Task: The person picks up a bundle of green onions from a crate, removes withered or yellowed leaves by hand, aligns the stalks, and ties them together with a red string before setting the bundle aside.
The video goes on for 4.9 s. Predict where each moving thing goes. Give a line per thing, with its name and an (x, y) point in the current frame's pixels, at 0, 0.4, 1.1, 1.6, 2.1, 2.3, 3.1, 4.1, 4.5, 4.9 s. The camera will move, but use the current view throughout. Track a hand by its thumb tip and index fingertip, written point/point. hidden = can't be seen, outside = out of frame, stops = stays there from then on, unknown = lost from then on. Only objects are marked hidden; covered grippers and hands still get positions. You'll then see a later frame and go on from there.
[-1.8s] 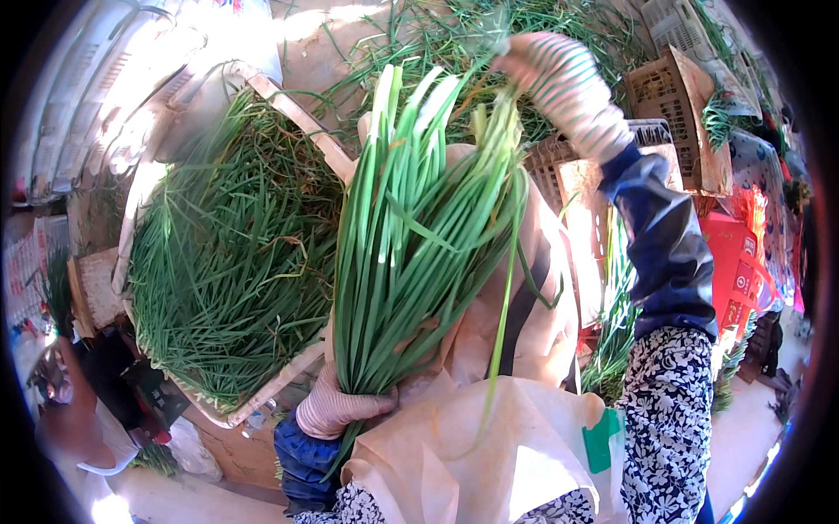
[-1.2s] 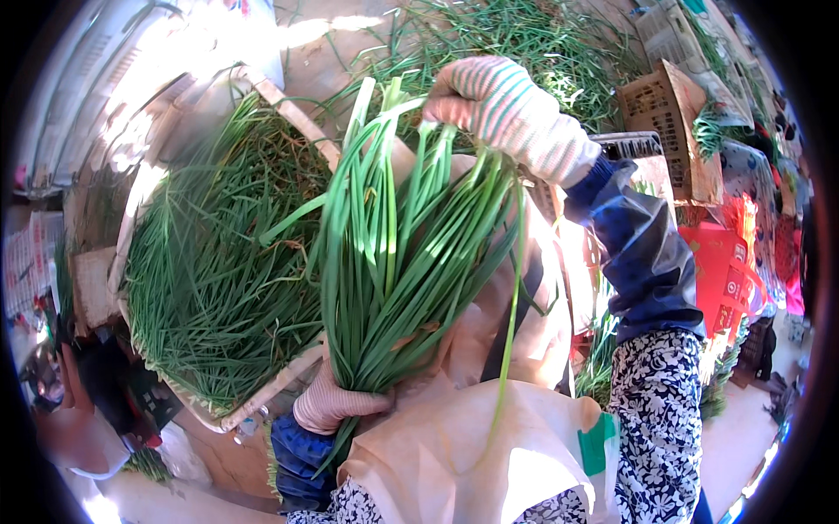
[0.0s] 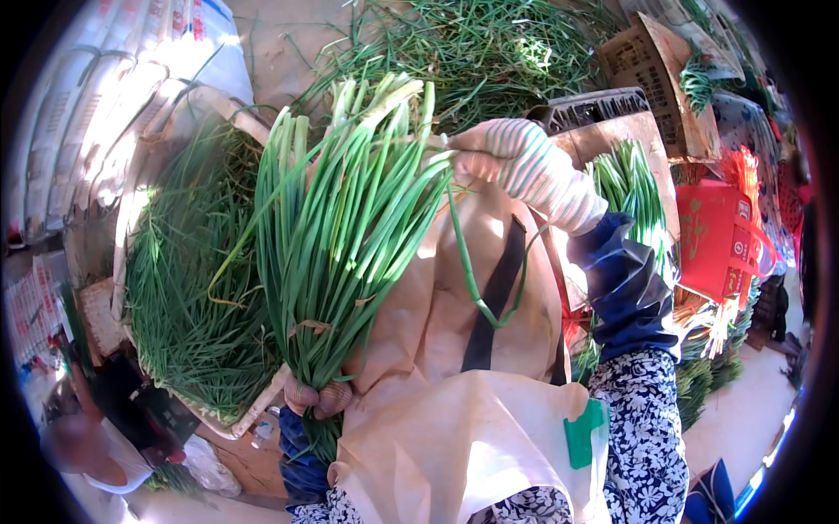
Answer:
bundle of green onions: (338, 238) (341, 241) (340, 247) (342, 257) (357, 256) (357, 260) (358, 271) (364, 265) (352, 263) (337, 263)
left hand: (311, 398)/(322, 331) (310, 401)/(336, 327) (317, 402)/(336, 323) (358, 405)/(361, 321) (372, 402)/(357, 310) (373, 402)/(351, 309) (382, 403)/(358, 325) (383, 411)/(375, 315) (368, 413)/(358, 334) (331, 417)/(346, 382)
right hand: (459, 169)/(452, 145) (474, 126)/(470, 124) (460, 141)/(455, 126) (357, 170)/(375, 75) (420, 37)/(423, 12) (357, 106)/(351, 74) (474, 18)/outside outside (385, 150)/(375, 132) (480, 54)/(471, 14)

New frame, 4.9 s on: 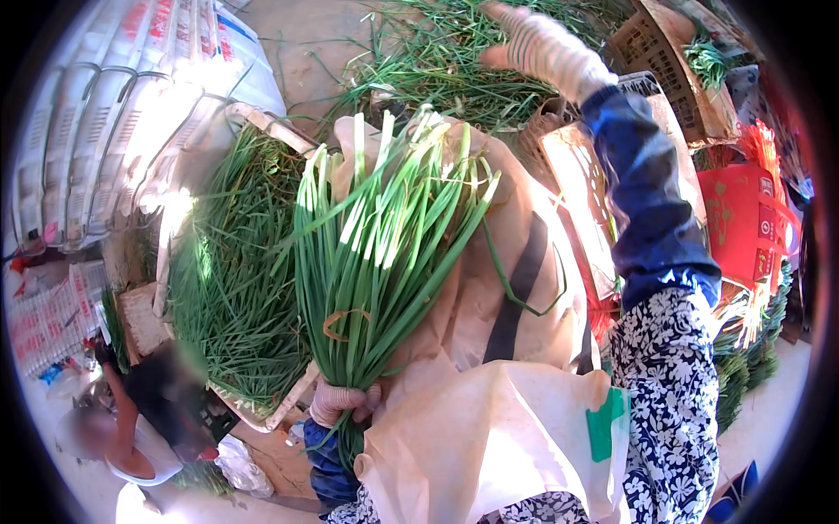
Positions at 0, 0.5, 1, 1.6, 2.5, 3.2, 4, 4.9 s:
bundle of green onions: (367, 255) (363, 257) (367, 255) (371, 243) (370, 236) (366, 249) (372, 246) (378, 235)
left hand: (359, 400)/(376, 369) (351, 396)/(377, 362) (346, 392)/(374, 353) (345, 379)/(376, 339) (346, 373)/(383, 337) (367, 368)/(394, 333) (361, 371)/(388, 333) (350, 367)/(375, 343)
right hand: (480, 55)/(467, 20) (439, 60)/(438, 56) (408, 122)/(401, 113) (438, 127)/(431, 99) (411, 97)/(415, 91) (414, 169)/(406, 149) (447, 163)/(430, 100) unknown

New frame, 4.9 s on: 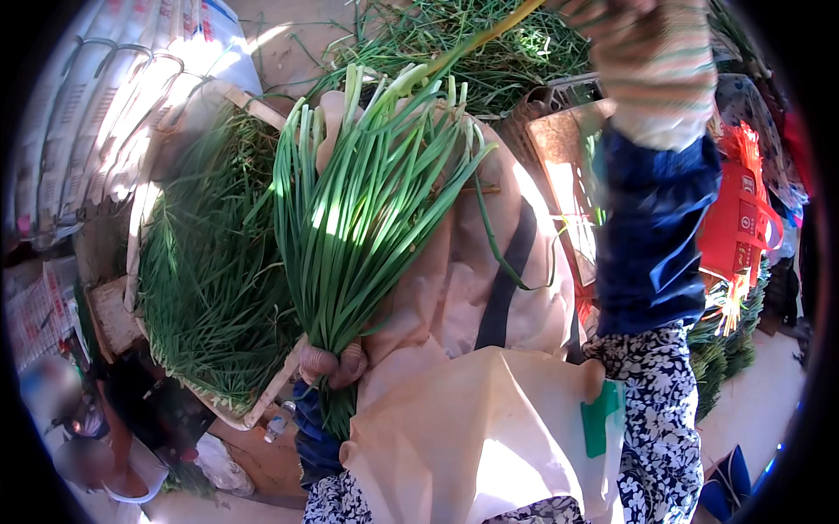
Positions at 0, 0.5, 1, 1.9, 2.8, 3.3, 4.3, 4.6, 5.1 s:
bundle of green onions: (357, 220) (340, 226) (340, 224) (327, 218) (349, 232) stops
left hand: (333, 362)/(357, 336) (331, 360)/(354, 331) (327, 359)/(351, 329) (333, 357)/(355, 321) (351, 379)/(381, 329) (336, 371)/(374, 329) (345, 365)/(380, 322) stops

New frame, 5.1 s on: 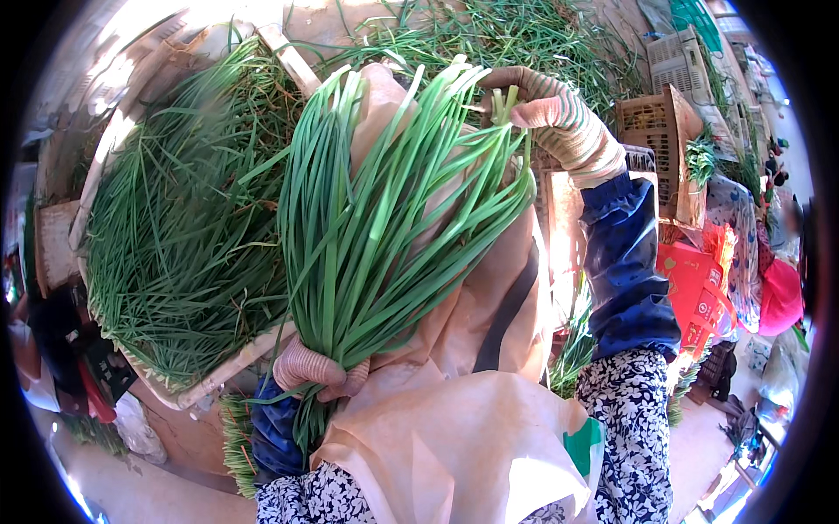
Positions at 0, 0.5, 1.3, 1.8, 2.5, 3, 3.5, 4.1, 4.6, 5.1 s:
left hand: (340, 378)/(377, 331) (331, 374)/(373, 336) (317, 368)/(361, 340) (323, 362)/(365, 340) (325, 366)/(371, 337) (325, 371)/(374, 329) (335, 364)/(372, 340) (327, 365)/(373, 320) (334, 347)/(372, 295) (317, 355)/(347, 282)
right hand: (513, 109)/(487, 85) (552, 128)/(509, 84) (536, 96)/(517, 83) (558, 60)/(551, 47) (520, 97)/(500, 112) (641, 50)/(640, 49) (429, 125)/(430, 116) (462, 74)/(446, 48) (573, 89)/(566, 81) (507, 112)/(496, 102)

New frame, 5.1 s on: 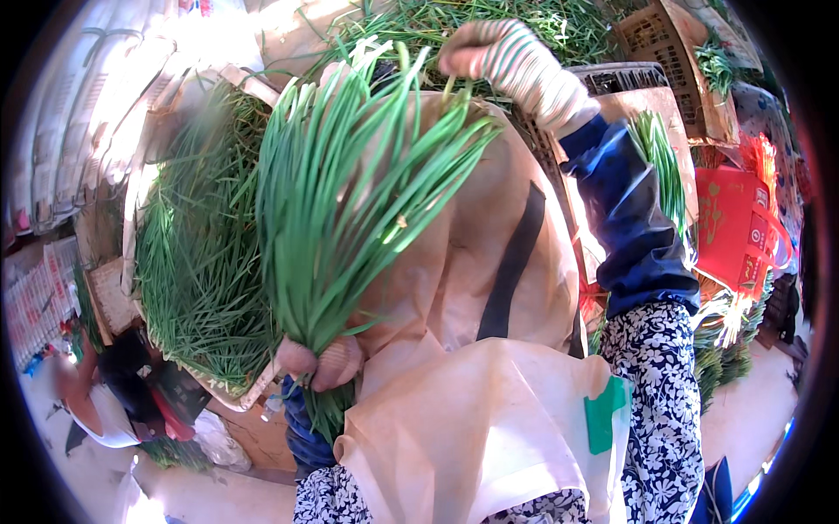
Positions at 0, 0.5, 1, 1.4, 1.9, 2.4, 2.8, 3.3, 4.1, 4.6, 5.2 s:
bundle of green onions: (338, 203) (299, 192) (278, 195) (263, 143) (220, 113) outside (238, 5) (280, 8) (280, 31) outside (358, 178)
left hand: (313, 336)/(341, 267) (239, 347)/(257, 242) (217, 354)/(230, 239) (177, 304)/(211, 176) (124, 219)/(217, 66) (161, 68)/outside (203, 39)/outside (244, 45)/outside (251, 34)/outside (232, 22)/outside (294, 345)/(326, 233)
right hand: (455, 63)/(444, 57) (579, 37)/(575, 40) (414, 76)/(410, 74) outside (485, 103)/(472, 97) (407, 209)/(385, 188) (697, 87)/(692, 84) (430, 17)/(424, 32) (699, 30)/(685, 11) (498, 55)/(487, 49) (558, 145)/(545, 119)

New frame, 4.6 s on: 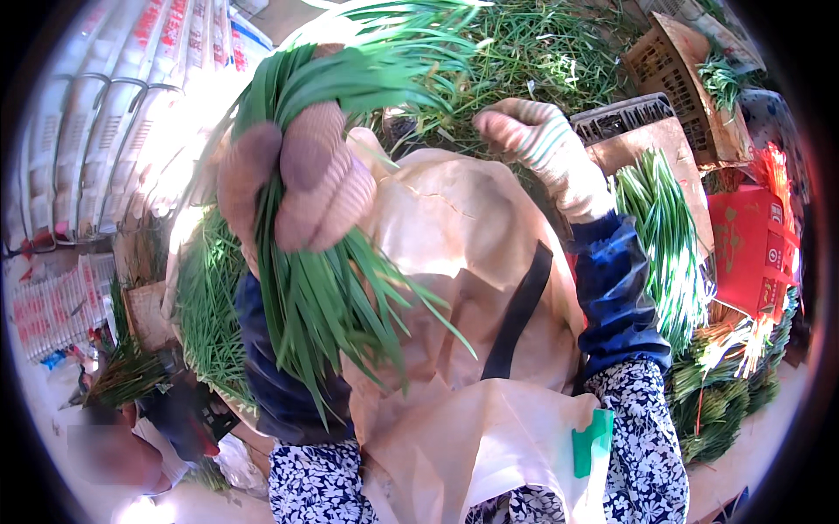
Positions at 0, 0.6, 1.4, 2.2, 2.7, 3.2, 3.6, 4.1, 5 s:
bundle of green onions: (315, 94) (374, 242) (367, 252) (363, 254) (356, 265) (366, 258) (371, 244) (371, 249) (354, 253)
left hand: (257, 145)/(337, 67) (317, 376)/(348, 288) (334, 359)/(356, 293) (350, 363)/(392, 309) (359, 355)/(390, 309) (359, 360)/(392, 313) (358, 351)/(396, 305) (363, 364)/(384, 319) (332, 371)/(347, 328)
right hand: (491, 122)/(484, 114) (551, 201)/(537, 178) (488, 221)/(491, 208) (444, 373)/(435, 354) outside (478, 240)/(489, 194) (447, 335)/(447, 320) (516, 90)/(508, 51) (408, 184)/(406, 171)

